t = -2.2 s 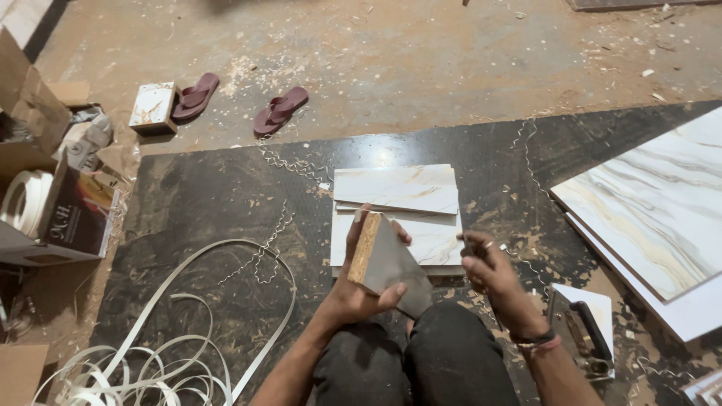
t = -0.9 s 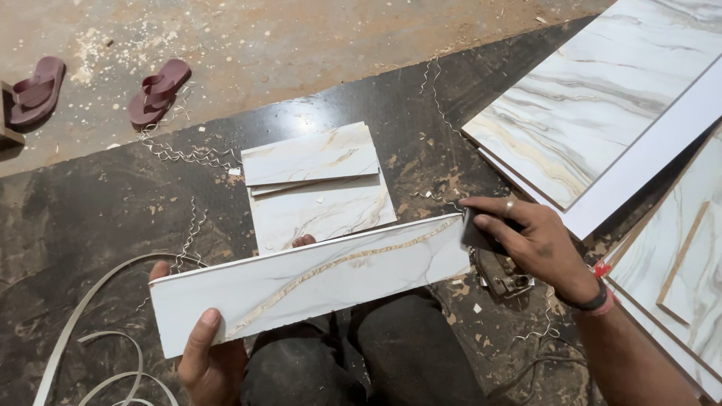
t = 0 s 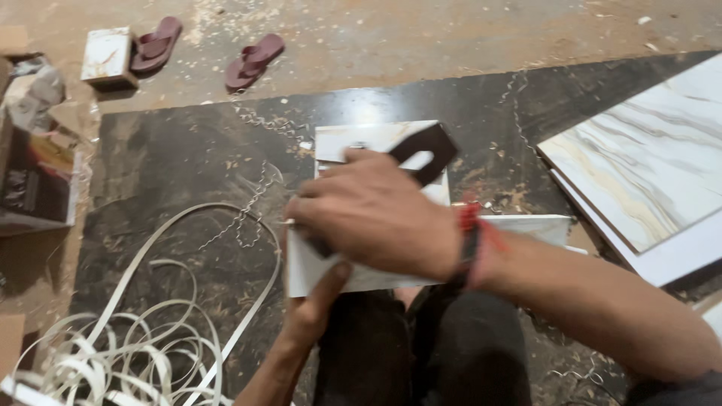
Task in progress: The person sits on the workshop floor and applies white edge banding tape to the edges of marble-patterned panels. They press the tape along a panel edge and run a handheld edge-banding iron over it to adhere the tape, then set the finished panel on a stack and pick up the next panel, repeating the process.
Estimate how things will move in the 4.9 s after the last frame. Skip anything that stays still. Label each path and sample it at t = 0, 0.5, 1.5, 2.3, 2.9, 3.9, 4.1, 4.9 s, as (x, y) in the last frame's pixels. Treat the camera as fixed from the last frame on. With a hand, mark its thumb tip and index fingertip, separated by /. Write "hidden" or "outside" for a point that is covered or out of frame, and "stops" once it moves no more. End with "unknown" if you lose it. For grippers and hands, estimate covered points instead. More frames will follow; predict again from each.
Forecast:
narrow marble panel with gold vein: (423, 254) (406, 254) (393, 265) (397, 258) (379, 252) (388, 257) (460, 243) (404, 254)
dark slotted plane blade: (389, 186) (583, 208) (637, 236) (582, 207) (459, 182) (449, 177) (331, 190) (517, 217)
left hand: (342, 268)/(307, 212) (329, 267)/(313, 211) (317, 281)/(302, 233) (327, 278)/(319, 223) (340, 270)/(329, 221) (360, 273)/(348, 224) (375, 275)/(364, 231) (352, 281)/(341, 225)
right hand: (307, 225)/(303, 220) (527, 197)/(513, 182) (569, 223)/(549, 207) (505, 216)/(495, 211) (400, 210)/(377, 210) (388, 214)/(371, 211) (259, 223)/(245, 229) (454, 219)/(438, 218)

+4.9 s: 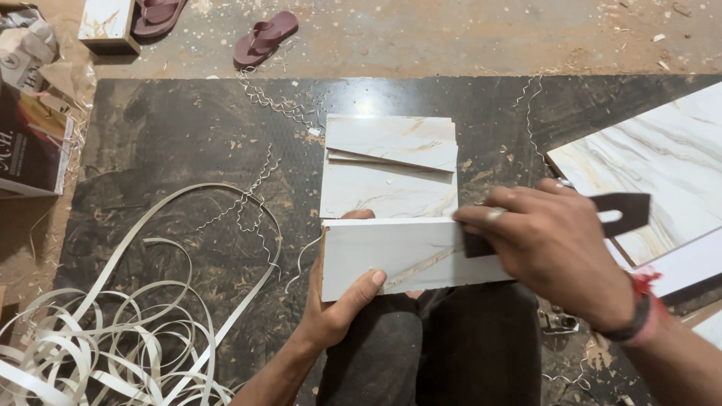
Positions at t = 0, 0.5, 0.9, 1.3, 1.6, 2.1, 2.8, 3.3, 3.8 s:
narrow marble panel with gold vein: (434, 254) (447, 251) (405, 222) (421, 243) (471, 190) outside (699, 361) stops
dark slotted plane blade: (555, 226) (457, 221) (544, 261) (609, 291) (571, 293) outside (462, 299) (448, 293) (433, 288)
narrow marble panel with faint veins: (391, 142) (391, 142) (391, 142) (391, 142) (391, 142) (391, 142) (391, 142) (391, 142) (381, 168)
left hand: (376, 277)/(364, 217) (369, 261)/(357, 204) (334, 216)/(324, 159) (291, 188)/(304, 182) (238, 178)/(250, 182) (379, 199)/(371, 213) (340, 244)/(350, 248) (283, 267)/(288, 246) (298, 301)/(295, 283)
right hand: (483, 221)/(466, 219) (427, 252)/(415, 186) (515, 295)/(520, 213) (517, 305)/(549, 238) (522, 300)/(565, 258) (706, 370)/(713, 389) (454, 304)/(468, 287) (423, 218)/(429, 198) (416, 196)/(416, 168)

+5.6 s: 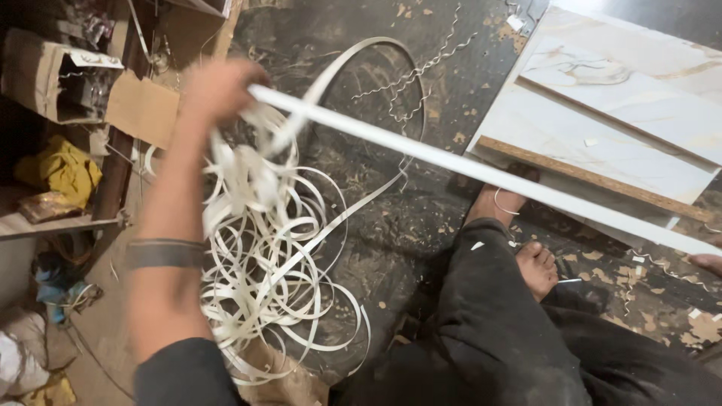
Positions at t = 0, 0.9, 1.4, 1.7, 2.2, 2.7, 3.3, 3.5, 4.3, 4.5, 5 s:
narrow marble panel with faint veins: (596, 184) (596, 184) (596, 184) (596, 184) (594, 184) (606, 189) (610, 192) (609, 193) (611, 193) (602, 192) (599, 188)
tangled white edge banding tape: (259, 242) (263, 254) (265, 264) (302, 174) (363, 139) (383, 146) (400, 147) (396, 148) (352, 165) (343, 167) (314, 175)
black-handled metal iron: outside outside outside outside outside outside outside outside outside (718, 217) (694, 204)

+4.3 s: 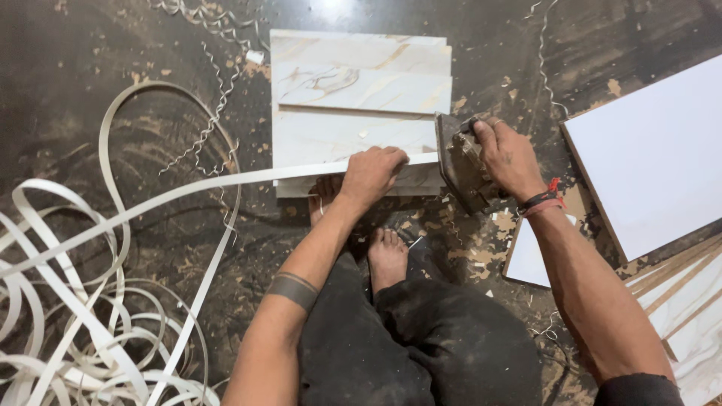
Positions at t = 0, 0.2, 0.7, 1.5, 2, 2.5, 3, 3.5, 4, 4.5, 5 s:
narrow marble panel with faint veins: (389, 173) (383, 175) (378, 174) (388, 175) (390, 174) (382, 177) (384, 174) (384, 175) (371, 173) (369, 173) (374, 178)
tangled white edge banding tape: (90, 310) (86, 318) (67, 337) (60, 334) (79, 317) (75, 320) (76, 307) (65, 332) (27, 376) (39, 367) (42, 364)
black-handled metal iron: (468, 164) (451, 160) (432, 159) (451, 155) (455, 155) (394, 153) (438, 154) (437, 152) (331, 172) (336, 169) (432, 153)
left hand: (399, 167)/(403, 161) (396, 167)/(395, 159) (335, 173)/(339, 167) (359, 177)/(364, 173) (363, 171)/(360, 168) (344, 175)/(340, 171) (325, 177)/(321, 168) (327, 177)/(321, 169) (288, 182)/(282, 173) (292, 179)/(288, 172) (344, 173)/(334, 158)
right hand: (481, 124)/(480, 132) (463, 119)/(466, 127) (444, 116)/(445, 119) (471, 111)/(473, 122) (472, 112)/(475, 123) (394, 120)/(401, 125) (445, 117)/(448, 115) (449, 113)/(452, 113) (329, 129)/(343, 132) (344, 135)/(354, 133) (455, 113)/(459, 120)

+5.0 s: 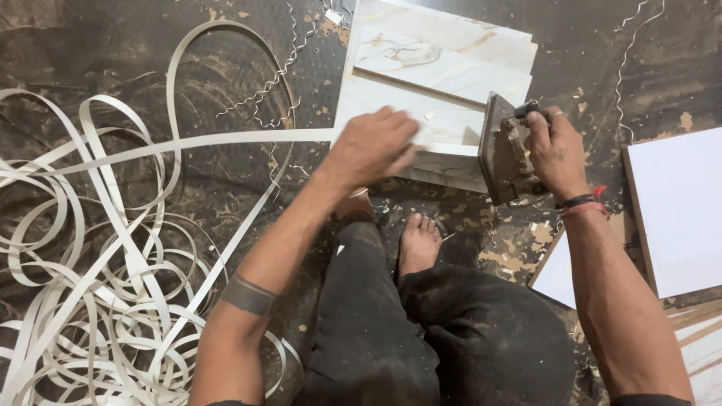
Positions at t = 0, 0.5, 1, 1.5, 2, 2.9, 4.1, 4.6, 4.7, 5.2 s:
tangled white edge banding tape: (107, 271) (125, 263) (85, 281) (36, 307) (25, 322) (35, 319) (179, 203) stops
black-handled metal iron: (509, 149) (504, 148) (395, 148) (331, 150) (317, 158) (323, 159) (450, 146) (583, 158) (578, 157) (438, 147)
left hand: (414, 151)/(408, 134) (355, 149)/(355, 138) (357, 148)/(357, 138) (353, 138)/(349, 139) (356, 137)/(351, 137) (335, 165)/(334, 164) (371, 146)/(368, 132) (372, 146)/(370, 132) (371, 146)/(367, 134) (342, 138)/(333, 114)
right hand: (535, 114)/(534, 122) (524, 113)/(524, 122) (414, 111)/(421, 111) (386, 109)/(397, 116) (383, 107)/(393, 116) (383, 109)/(393, 115) (461, 114)/(466, 116) (602, 121)/(590, 135) (594, 122)/(583, 133) (406, 111)/(410, 118)

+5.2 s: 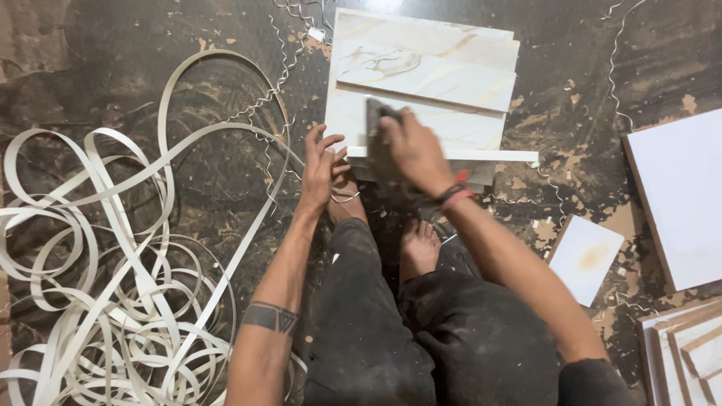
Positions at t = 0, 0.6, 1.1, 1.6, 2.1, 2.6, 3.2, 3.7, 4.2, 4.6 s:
narrow marble panel with faint veins: (440, 162) (455, 162) (455, 161) (440, 162) (433, 168) (434, 164) (436, 166) (437, 165) (445, 160) (431, 162)
black-handled metal iron: (393, 155) (472, 141) (604, 174) (593, 253) (593, 238) stops
left hand: (331, 149)/(322, 127) (371, 158)/(368, 146) (369, 152)/(366, 141) (345, 150)/(342, 137) (385, 126)/(373, 123) (372, 119)/(363, 137) (387, 125)/(368, 105) (384, 159)/(392, 132) (364, 163)/(362, 145) (363, 164)/(362, 141)
right hand: (389, 119)/(395, 124) (466, 114)/(468, 111) (646, 131)/(613, 157) (594, 184)/(614, 190) (418, 132)/(438, 152) (415, 121)/(423, 135) (523, 100)/(502, 133) (497, 121)/(495, 141) (378, 159)/(383, 119) (517, 118)/(519, 104)

